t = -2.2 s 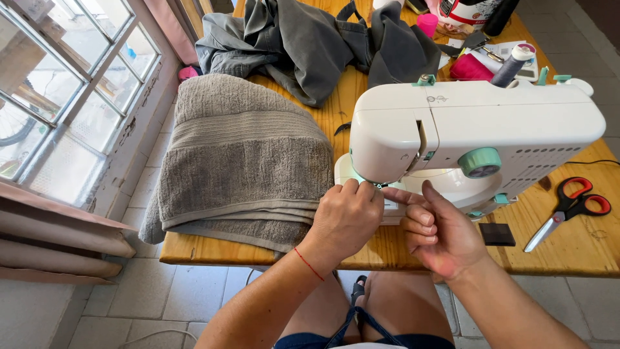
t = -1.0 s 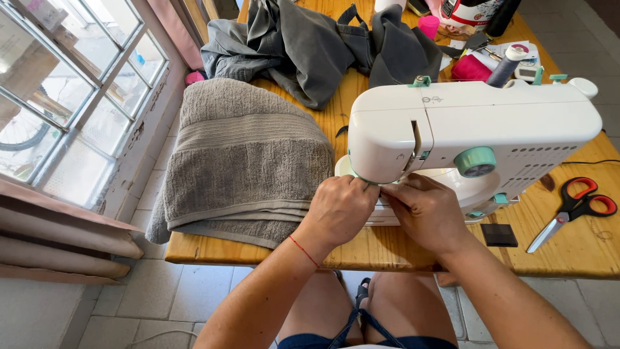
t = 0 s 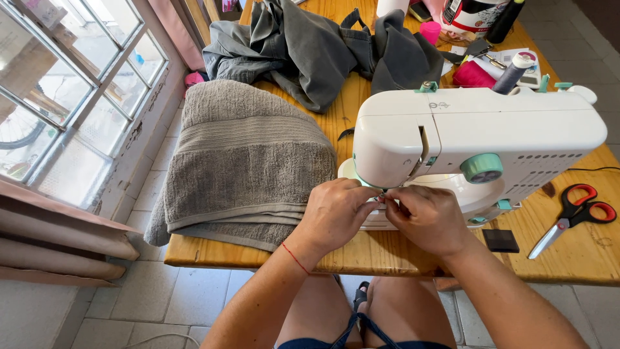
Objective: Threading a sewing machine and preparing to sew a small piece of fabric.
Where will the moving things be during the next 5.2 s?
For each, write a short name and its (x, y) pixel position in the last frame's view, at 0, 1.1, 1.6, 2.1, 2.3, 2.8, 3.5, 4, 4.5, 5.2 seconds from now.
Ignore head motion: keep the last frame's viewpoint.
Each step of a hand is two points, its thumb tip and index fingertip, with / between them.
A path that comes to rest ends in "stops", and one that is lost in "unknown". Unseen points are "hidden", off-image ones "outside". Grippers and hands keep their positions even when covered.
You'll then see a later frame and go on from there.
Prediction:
small metal presser foot: (382, 198) (376, 232) (386, 256) (508, 268) (591, 204) (567, 183) (567, 183) hidden hidden hidden
small metal presser foot: hidden hidden hidden hidden hidden hidden (551, 198) (419, 251) (380, 216) (377, 200)
left hand: (375, 204)/(375, 197) (348, 174)/(349, 166) (370, 226)/(388, 218) (391, 254)/(401, 254) (381, 251)/(382, 254) (352, 234)/(356, 234) (354, 237)/(359, 237) (414, 258)/(413, 242) (379, 215)/(380, 203) (382, 204)/(378, 196)
right hand: (390, 195)/(389, 198) (384, 227)/(375, 226) (399, 251)/(384, 251) (486, 277)/(487, 262) (559, 211)/(571, 197) (532, 185)/(520, 185) (549, 200)/(552, 190) (421, 255)/(418, 241) (392, 219)/(387, 219) (399, 192)/(399, 196)

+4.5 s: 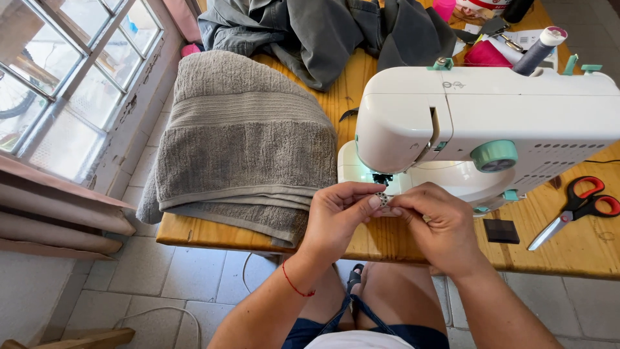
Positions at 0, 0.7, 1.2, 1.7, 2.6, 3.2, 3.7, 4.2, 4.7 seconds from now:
small metal presser foot: (382, 200) (380, 183) (384, 176) stops
left hand: (381, 199)/(382, 187) (385, 188)/(380, 180) (385, 182)/(375, 183) (383, 181)/(375, 183) (381, 182)/(376, 182) (373, 182)/(369, 190) (372, 184)/(369, 193) (376, 182)/(371, 182) (377, 184)/(369, 193)
right hand: (395, 204)/(389, 204) (403, 176)/(403, 180) (407, 171)/(407, 173) (407, 170)/(409, 172) (405, 172)/(407, 174) (406, 173)/(406, 175) (405, 174)/(403, 175) (401, 176)/(401, 177) (400, 177)/(399, 177)

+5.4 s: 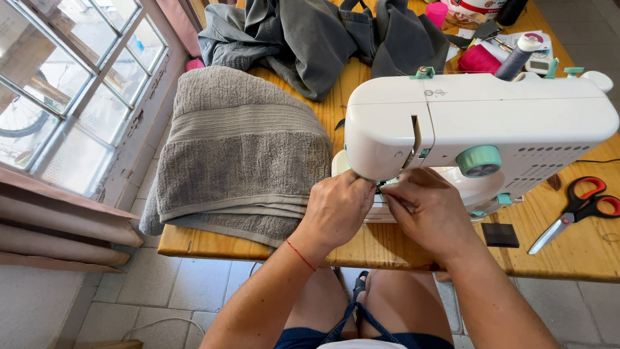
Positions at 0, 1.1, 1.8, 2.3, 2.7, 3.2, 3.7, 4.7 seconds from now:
left hand: (370, 189)/(360, 197) (368, 187)/(364, 198) (366, 189)/(368, 195) (369, 190)/(367, 195) (368, 192)/(365, 198) (366, 196)/(363, 204) (363, 194)/(362, 200) (374, 212)/(369, 192)
right hand: (387, 193)/(381, 190) (389, 195)/(378, 192) (414, 162)/(410, 168) (418, 153)/(416, 148) (424, 155)/(434, 143) (408, 172)/(412, 178) (412, 174)/(415, 177) (392, 178)/(408, 177)

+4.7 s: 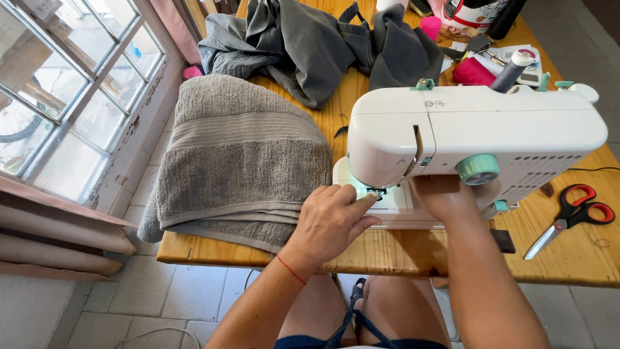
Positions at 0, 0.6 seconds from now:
right hand: (393, 185)/(409, 185) (395, 167)/(404, 167)

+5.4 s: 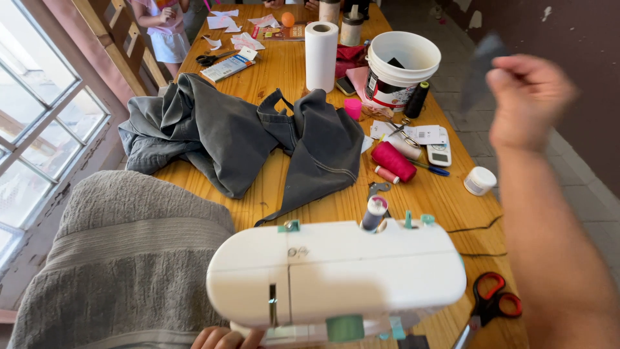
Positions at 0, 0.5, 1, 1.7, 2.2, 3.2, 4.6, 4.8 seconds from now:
small dark gray fabric scrap: (481, 73) outside outside (258, 344) (253, 348) outside (266, 348) outside
left hand: (261, 345)/(262, 324) outside outside (251, 329)/(243, 315) (248, 334)/(245, 319) (256, 337)/(249, 316) (255, 343)/(257, 319) (259, 346)/(257, 320)
right hand: (491, 76)/(502, 63) outside outside outside/(281, 345) (300, 275)/(293, 278) (283, 276)/(286, 270) (374, 335)/(410, 309) (378, 334)/(408, 310)

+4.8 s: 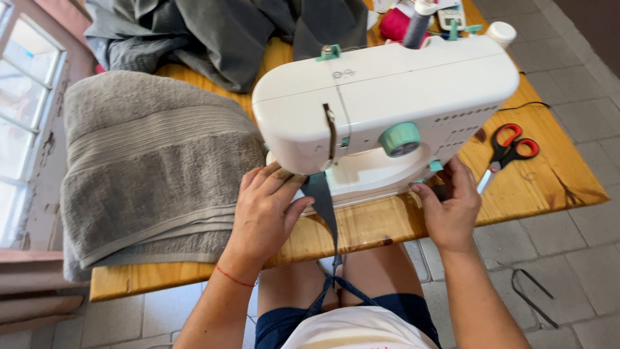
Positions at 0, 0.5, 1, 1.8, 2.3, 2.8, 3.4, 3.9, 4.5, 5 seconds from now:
small dark gray fabric scrap: (322, 199) (319, 197) (319, 195) (318, 193) (316, 195) (317, 192) (315, 190) (315, 189) (315, 188) (317, 182)
left hand: (313, 197)/(306, 176) (316, 205)/(305, 175) (321, 214)/(303, 172) (325, 220)/(301, 173) (326, 218)/(301, 175) (327, 218)/(302, 171) (327, 214)/(304, 168) (327, 214)/(305, 169) (326, 217)/(303, 172) (287, 150)/(291, 141)
right hand: (416, 182)/(446, 153) (337, 221)/(345, 213) (330, 219)/(338, 213) (331, 218)/(337, 214) (349, 217)/(350, 210) (402, 220)/(414, 200) (394, 221)/(401, 204) (392, 221)/(396, 204) (394, 219)/(396, 209) (355, 145)/(346, 130)

